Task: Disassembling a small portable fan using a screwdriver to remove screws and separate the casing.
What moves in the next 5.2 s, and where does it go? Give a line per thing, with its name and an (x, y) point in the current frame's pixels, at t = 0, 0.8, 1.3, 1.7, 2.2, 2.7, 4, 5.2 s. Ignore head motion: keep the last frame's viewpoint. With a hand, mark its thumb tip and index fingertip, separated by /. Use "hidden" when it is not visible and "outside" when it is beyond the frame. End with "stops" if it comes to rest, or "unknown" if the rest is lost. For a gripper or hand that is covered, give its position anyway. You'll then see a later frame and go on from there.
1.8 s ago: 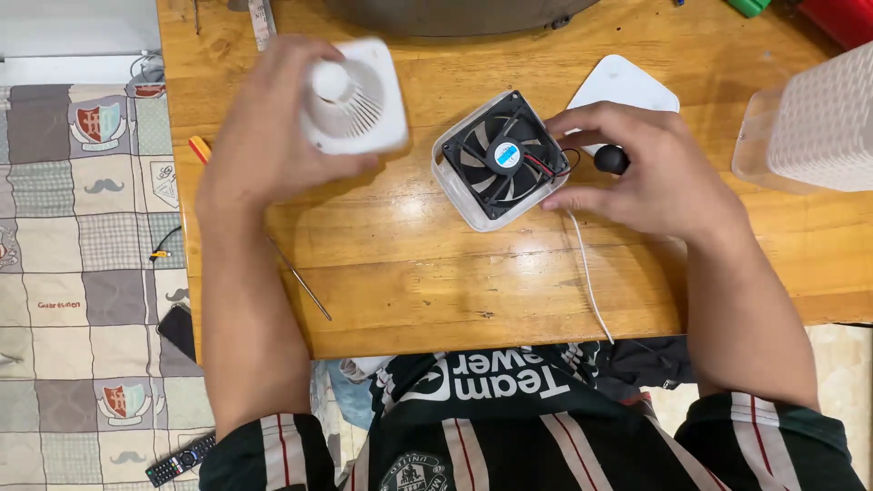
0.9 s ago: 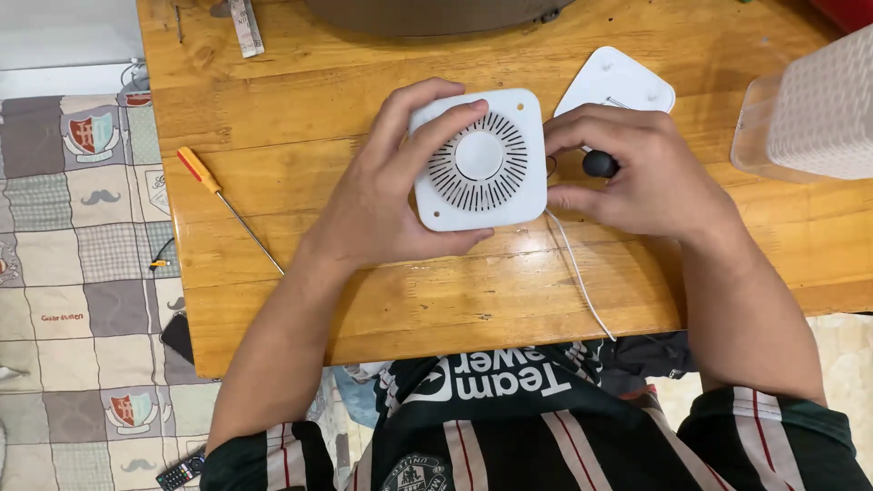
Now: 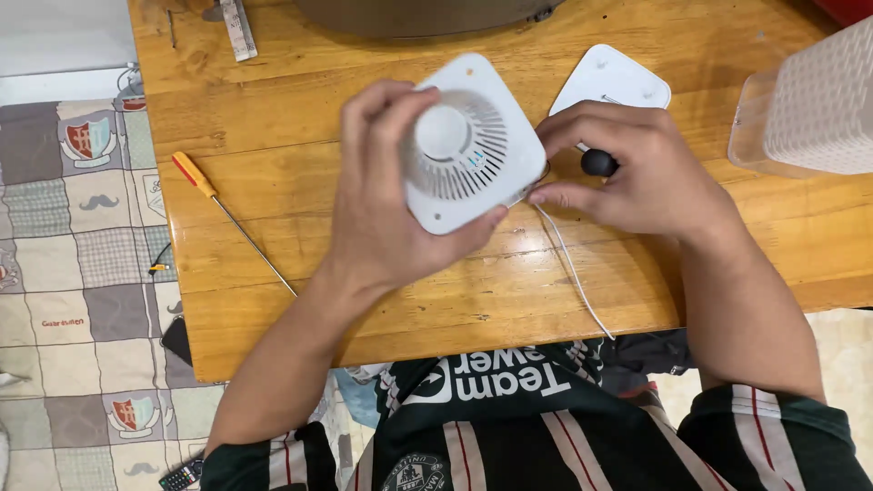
white vented fan cover: (464, 143) (495, 191) (472, 158) (474, 154) (478, 154) (409, 114) (416, 131) (495, 202)
white base housing with black fan: hidden hidden hidden hidden hidden (479, 177) (481, 196) (461, 112)
black-handled screwdriver: (597, 162) (633, 204) (618, 201) (657, 136) (605, 137) (585, 166) (625, 148) (593, 168)
green circuit board with white cable: (543, 213) (564, 266) (561, 237) (539, 206) (539, 206) (523, 192) (510, 211) (555, 275)
left hand: (504, 210)/(428, 100) (483, 279)/(482, 168) (518, 223)/(461, 111) (498, 218)/(469, 109) (499, 213)/(458, 110) (454, 182)/(363, 54) (451, 200)/(368, 59) (518, 246)/(488, 187)
right hand: (525, 203)/(540, 163) (544, 264)/(560, 164) (516, 224)/(547, 163) (560, 125)/(585, 120) (546, 135)/(549, 134) (536, 221)/(522, 181) (545, 209)/(561, 143) (523, 211)/(534, 179)

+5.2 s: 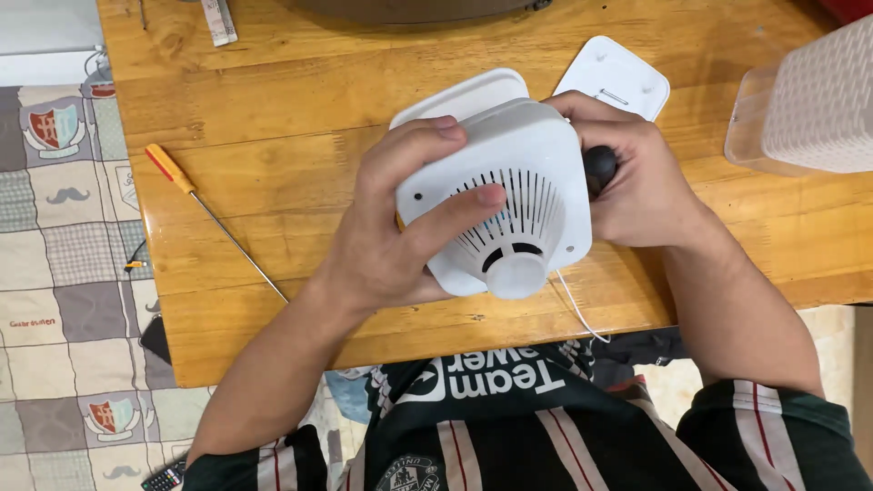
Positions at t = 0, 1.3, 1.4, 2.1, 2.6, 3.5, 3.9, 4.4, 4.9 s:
white vented fan cover: (498, 202) (471, 135) (468, 135) (462, 131) (468, 132) (464, 137) (448, 117) (448, 120) (456, 127)
white base housing with black fan: (464, 106) (538, 158) (537, 158) (538, 158) (532, 161) (505, 193) (497, 169) (501, 171) (507, 179)
black-handled screwdriver: (599, 166) (596, 141) (597, 140) (610, 133) (594, 141) (562, 158) (607, 158) (566, 197) (559, 181)
green circuit board with white cable: (561, 278) (536, 215) (534, 212) (554, 210) (540, 208) (537, 210) (537, 210) (520, 208) (538, 201)
left hand: (522, 249)/(495, 189) (505, 211)/(440, 82) (505, 210)/(436, 82) (503, 211)/(428, 80) (494, 207)/(433, 83) (484, 213)/(444, 84) (467, 194)/(415, 64) (468, 193)/(417, 63) (473, 204)/(425, 72)
right hand: (525, 211)/(538, 178) (515, 192)/(554, 163) (514, 193)/(553, 161) (518, 192)/(553, 150) (526, 197)/(539, 149) (506, 195)/(513, 164) (552, 210)/(581, 197) (534, 218)/(544, 231) (559, 204)/(555, 214)

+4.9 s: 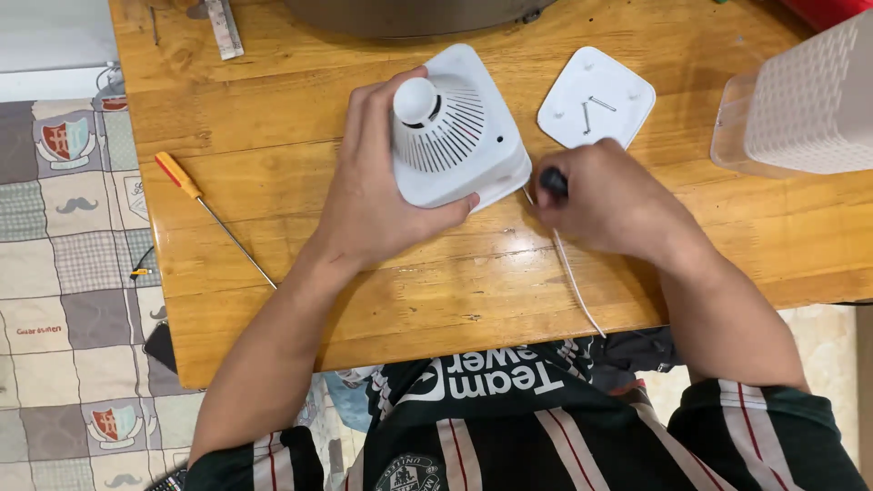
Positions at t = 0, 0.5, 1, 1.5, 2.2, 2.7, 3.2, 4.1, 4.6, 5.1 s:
white vented fan cover: (450, 128) (473, 152) (484, 157) stops
black-handled screwdriver: (552, 181) (565, 166) (653, 81) (612, 100) (629, 187) (620, 185) (759, 153) (668, 122) (663, 122) (608, 160)
green circuit board with white cable: (532, 200) (537, 208) (537, 220) stops
long silver screw: (587, 117) (587, 117) (587, 117) (571, 143) (540, 193) stops
left hand: (467, 202)/(420, 77) (487, 228)/(459, 104) (500, 245)/(468, 109) (498, 236)/(471, 116) (498, 233)/(470, 114) (495, 235)/(470, 115) (497, 233)/(469, 113) (503, 232)/(473, 114) (503, 231)/(473, 115) (496, 230)/(470, 113)
right hand: (552, 204)/(549, 214) (542, 204)/(581, 190) (609, 105)/(624, 102) (607, 121)/(593, 109) (543, 196)/(538, 189) (534, 197)/(542, 190) (656, 144)/(652, 115) (646, 140)/(638, 115) (637, 142)/(628, 117) (639, 184)/(560, 127)

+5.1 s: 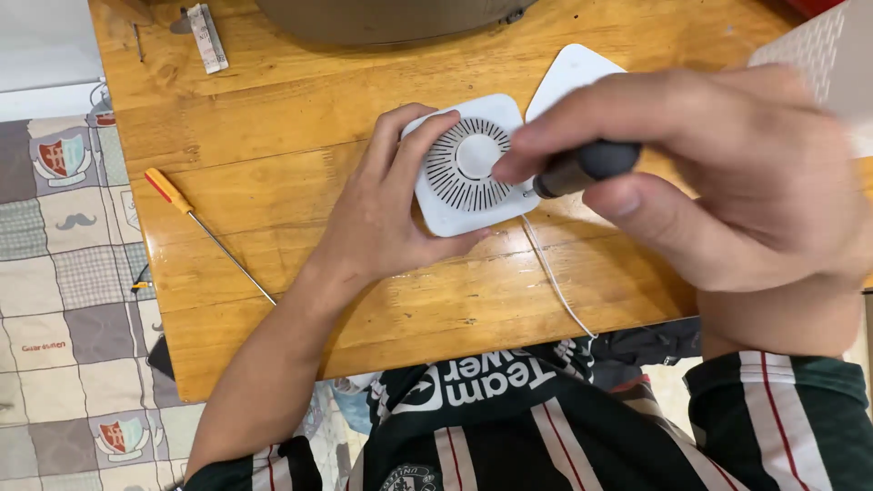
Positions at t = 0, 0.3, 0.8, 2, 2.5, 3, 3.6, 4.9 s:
black-handled screwdriver: (580, 168) (598, 151) (600, 166) (596, 163) (597, 161) (590, 160) (575, 178) (591, 170)
right hand: (609, 193)/(532, 134) (591, 182)/(613, 90) (623, 198)/(609, 96) (583, 196)/(618, 114) (587, 195)/(629, 124) (581, 189)/(646, 117) (585, 205)/(563, 152) (586, 200)/(652, 141)

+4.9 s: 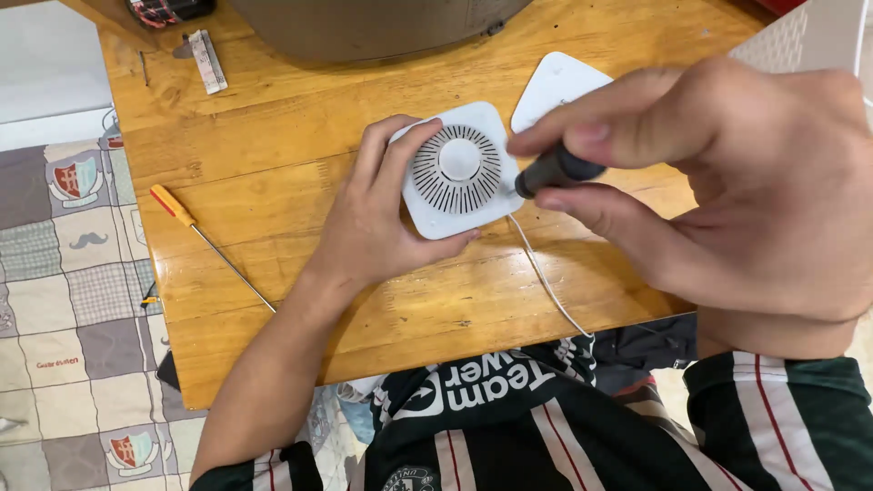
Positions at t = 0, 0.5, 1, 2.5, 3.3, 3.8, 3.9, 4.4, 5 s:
white vented fan cover: (458, 169) (460, 168) (458, 171) (461, 170) (461, 171) (461, 170) (460, 173) (469, 183) (490, 199)
black-handled screwdriver: (552, 169) (550, 144) (541, 145) (532, 149) (558, 151) (608, 19) (589, 59) (550, 77) (498, 124)
long silver screw: (510, 191) (510, 193) hidden (510, 194) (512, 196) (509, 198) (509, 198) (520, 214) (534, 235)
long silver screw: (561, 108) (561, 108) (561, 108) (561, 108) (561, 108) (561, 108) (561, 108) (505, 130) (444, 155)
left hand: (472, 236)/(435, 128) (473, 233)/(434, 127) (472, 237)/(433, 129) (480, 239)/(436, 131) (478, 236)/(437, 129) (475, 243)/(435, 128) (475, 251)/(434, 127) (476, 256)/(431, 125) (482, 261)/(438, 129)
right hand: (552, 197)/(603, 139) (539, 176)/(585, 97) (499, 146)/(561, 108) (552, 183)/(526, 116) (523, 181)/(604, 110) (568, 59)/(568, 35) (580, 85)/(581, 63) (582, 96)/(567, 88) (437, 148)/(442, 148)

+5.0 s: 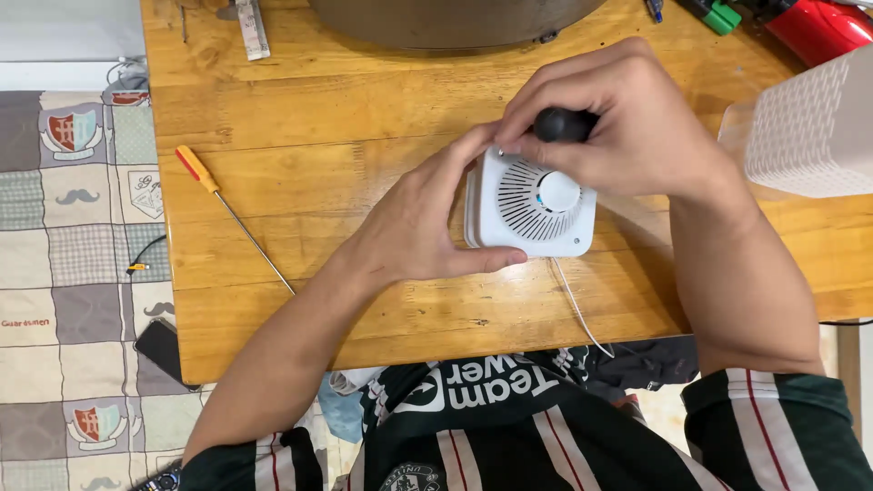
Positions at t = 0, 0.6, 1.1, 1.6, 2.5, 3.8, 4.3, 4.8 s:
black-handled screwdriver: (563, 125) (571, 130) (576, 119) (769, 120) (576, 100) (551, 106) (551, 96) (559, 95)
left hand: (520, 260)/(494, 124) (522, 261)/(504, 138) (520, 262)/(505, 138) (520, 262)/(497, 151) (521, 260)/(504, 144) (519, 258)/(504, 139) stops
right hand: (497, 142)/(502, 143) (509, 155)/(512, 151) (509, 156)/(520, 136) (760, 155)/(691, 95) (558, 130)/(538, 100) (537, 130)/(575, 61) (527, 120)/(587, 46) (523, 117)/(582, 40)

